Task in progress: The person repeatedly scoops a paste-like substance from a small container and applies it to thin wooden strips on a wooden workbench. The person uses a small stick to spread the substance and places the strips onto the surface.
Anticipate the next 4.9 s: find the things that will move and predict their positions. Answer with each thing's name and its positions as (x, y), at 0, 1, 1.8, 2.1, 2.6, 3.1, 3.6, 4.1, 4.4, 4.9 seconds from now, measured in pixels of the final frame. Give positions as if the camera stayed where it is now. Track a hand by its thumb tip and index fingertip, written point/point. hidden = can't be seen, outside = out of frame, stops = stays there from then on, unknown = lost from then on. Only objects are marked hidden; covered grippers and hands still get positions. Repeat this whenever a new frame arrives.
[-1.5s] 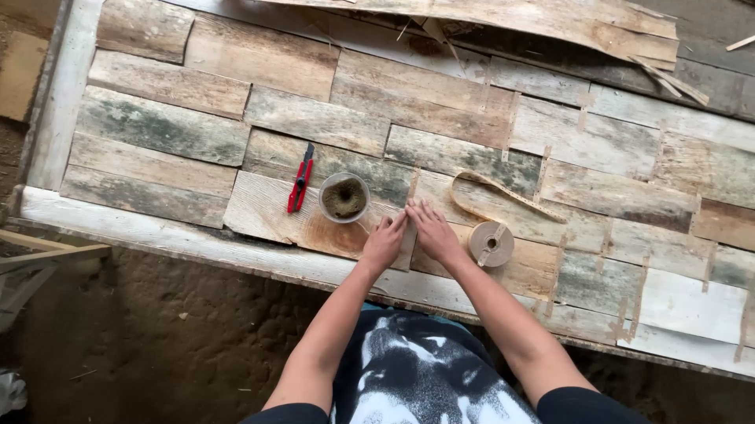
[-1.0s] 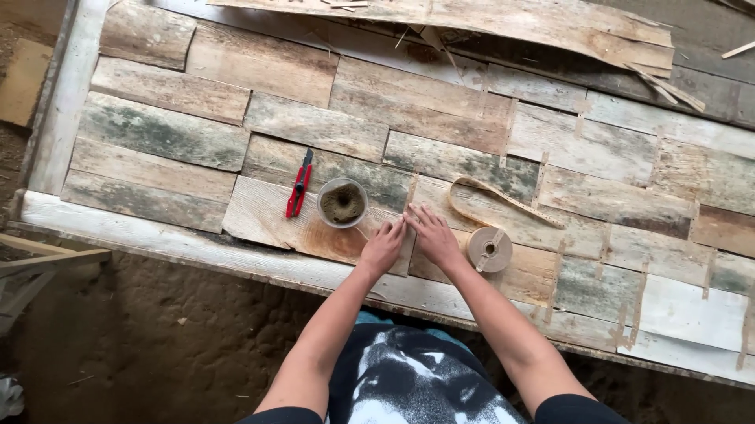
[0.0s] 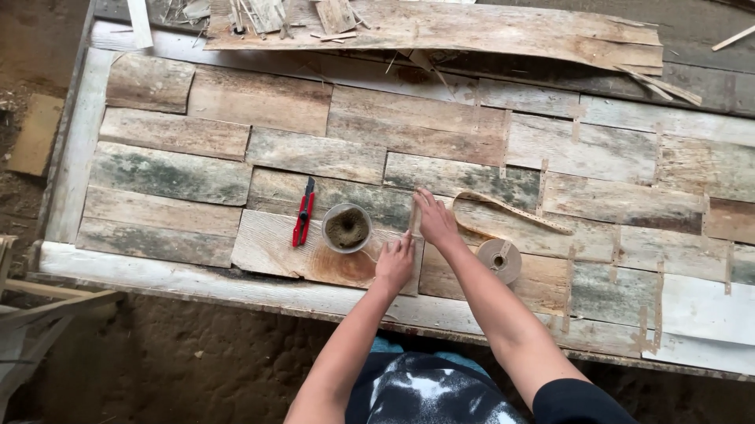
roll of brown paper tape: (499, 261) (499, 261) (501, 265) (530, 284) (539, 294) (539, 294) (545, 296) (485, 275) stops
small plastic cup with brown contents: (347, 227) (347, 227) (350, 230) (366, 245) (365, 255) (361, 253) (367, 253) (363, 246) stops
left hand: (408, 258)/(413, 240) (390, 289)/(396, 280) (342, 249)/(330, 237) (350, 259)/(341, 244) (350, 268)/(343, 253) (340, 261)/(342, 248) (347, 260)/(348, 248) (344, 256)/(340, 244) stops
right hand: (431, 216)/(414, 197) (482, 196)/(484, 199) (475, 279)/(495, 261) (503, 292)/(525, 278) (622, 227)/(594, 233) (729, 267)/(690, 260) (521, 288)/(544, 286) (478, 250)/(501, 238) (508, 259)/(509, 246) (514, 279)/(517, 281)

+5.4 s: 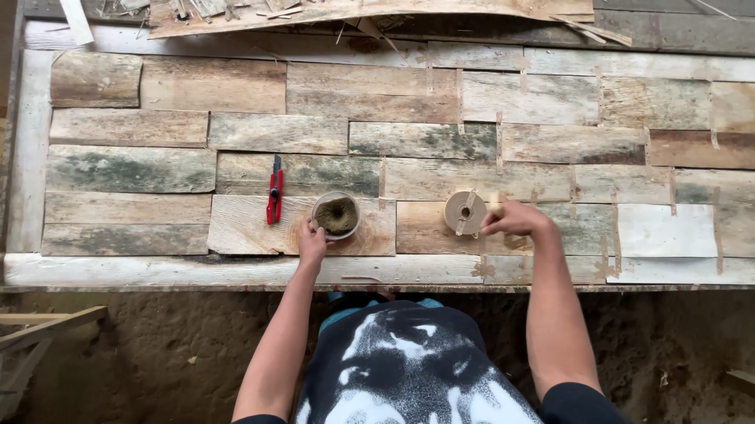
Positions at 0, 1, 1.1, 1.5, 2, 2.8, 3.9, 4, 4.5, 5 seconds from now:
roll of brown paper tape: (465, 213) (464, 209) (472, 207) (500, 214) stops
small plastic cup with brown contents: (335, 216) (336, 215) (337, 215) (328, 212) (318, 212) stops
left hand: (321, 227)/(314, 215) (321, 227)/(315, 216) (322, 227)/(315, 216) (314, 225)/(305, 214) (325, 207)/(332, 201) (328, 201)/(337, 200) (339, 179)/(329, 165) (350, 183)/(341, 166) (342, 195)/(319, 173) (335, 217)/(329, 203)
right hand: (482, 236)/(484, 234) (440, 227)/(462, 223) (452, 222)/(469, 218) (515, 174)/(507, 185) (371, 204)/(370, 197) (353, 249)/(359, 251) (422, 242)/(438, 213) (397, 214)/(404, 193) (370, 212)/(364, 212) (402, 236)/(404, 231)

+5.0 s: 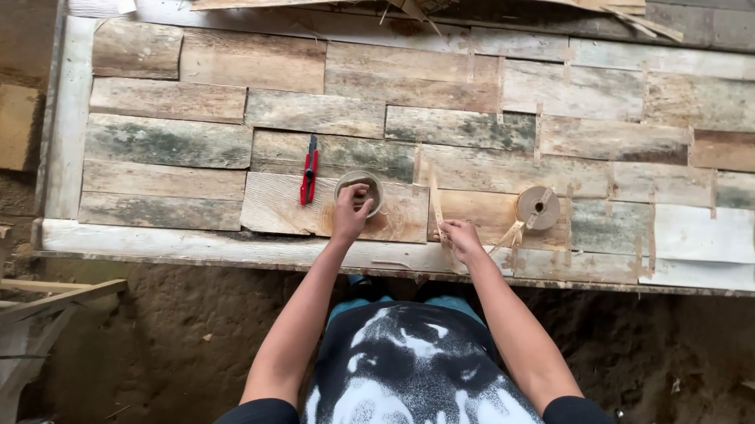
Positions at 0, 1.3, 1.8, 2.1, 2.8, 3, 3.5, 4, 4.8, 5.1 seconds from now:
short strip of perforated brown tape: hidden hidden hidden hidden hidden hidden (403, 264) (407, 263) (387, 239) (393, 236)
left hand: (374, 201)/(369, 187) (356, 216)/(357, 207) (356, 218)/(357, 209) (355, 220)/(357, 210) (401, 227)/(414, 222) (415, 240)/(423, 224) (408, 231)/(424, 210) (408, 232)/(422, 209) (413, 210)/(417, 182) (423, 209)/(429, 181)
right hand: (436, 224)/(438, 220) (428, 245)/(437, 237) (430, 248)/(439, 242) (433, 251)/(442, 244) (422, 238)/(431, 225) (414, 240)/(419, 225) (413, 237)/(417, 223) (414, 236)/(413, 225) (453, 201)/(454, 200) (511, 203)/(536, 194)

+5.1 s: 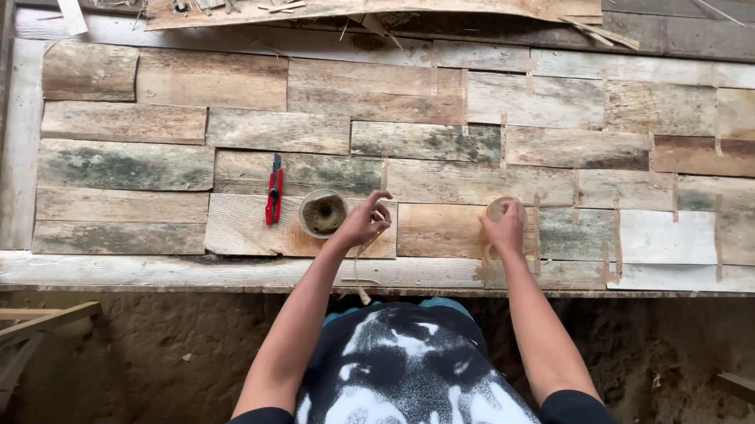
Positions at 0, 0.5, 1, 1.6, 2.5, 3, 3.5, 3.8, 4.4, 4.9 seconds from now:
roll of brown paper tape: (504, 213) (521, 206) stops
short strip of perforated brown tape: (357, 257) (370, 255) (379, 243) (368, 229) (301, 202) (302, 206) (303, 207) (303, 208) (307, 207) (310, 208)
left hand: (387, 228)/(391, 199) (392, 220)/(395, 190) (391, 218)/(385, 185) (375, 231)/(365, 202) (265, 222)/(271, 224) (331, 240)/(329, 214) (334, 243)/(324, 205) (336, 244)/(324, 205) (333, 242)/(326, 207) (326, 241)/(324, 207)
right hand: (476, 217)/(500, 207) (500, 224)/(514, 210) (425, 207)/(424, 205) (373, 230)/(371, 227) (335, 213)/(341, 206) (338, 216)/(340, 211) (337, 214)/(335, 210) (333, 220)/(333, 223) (328, 214)/(333, 224) (330, 222)/(340, 224)

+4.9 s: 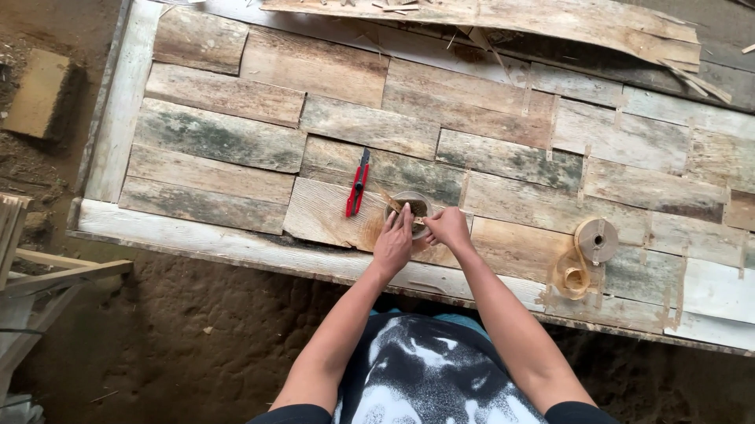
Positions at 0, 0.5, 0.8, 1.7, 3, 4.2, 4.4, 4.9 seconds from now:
short strip of perforated brown tape: (396, 207) (396, 207) (414, 220) (455, 214) (437, 216) (496, 257) (506, 264) (526, 248)
left hand: (404, 242)/(409, 209) (401, 241)/(407, 206) (400, 236)/(404, 204) (409, 203)/(414, 205) (414, 190)/(404, 181) (498, 244)/(483, 210) (503, 250)/(488, 215) (497, 243)/(489, 223)
right hand: (418, 225)/(424, 228) (421, 223)/(424, 224) (429, 227)/(435, 225) (475, 227)/(473, 224) (470, 254)/(467, 252) (516, 249)/(517, 242) (518, 255)/(519, 248) (534, 241)/(532, 236)

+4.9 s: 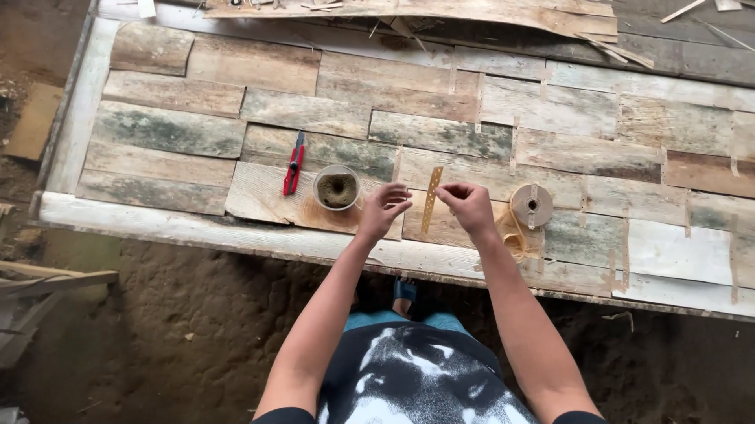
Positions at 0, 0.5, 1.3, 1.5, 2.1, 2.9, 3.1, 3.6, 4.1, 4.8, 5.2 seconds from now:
short strip of perforated brown tape: (431, 199) (420, 190) (411, 211) stops
left hand: (414, 203)/(406, 186) (416, 219)/(412, 206) (409, 238)/(395, 229) (407, 238)/(392, 229) stops
right hand: (435, 191)/(436, 188) (425, 187)/(425, 184) (418, 189)/(419, 190) (414, 191)/(416, 193) (410, 186)/(413, 190) (412, 188)/(419, 194) stops

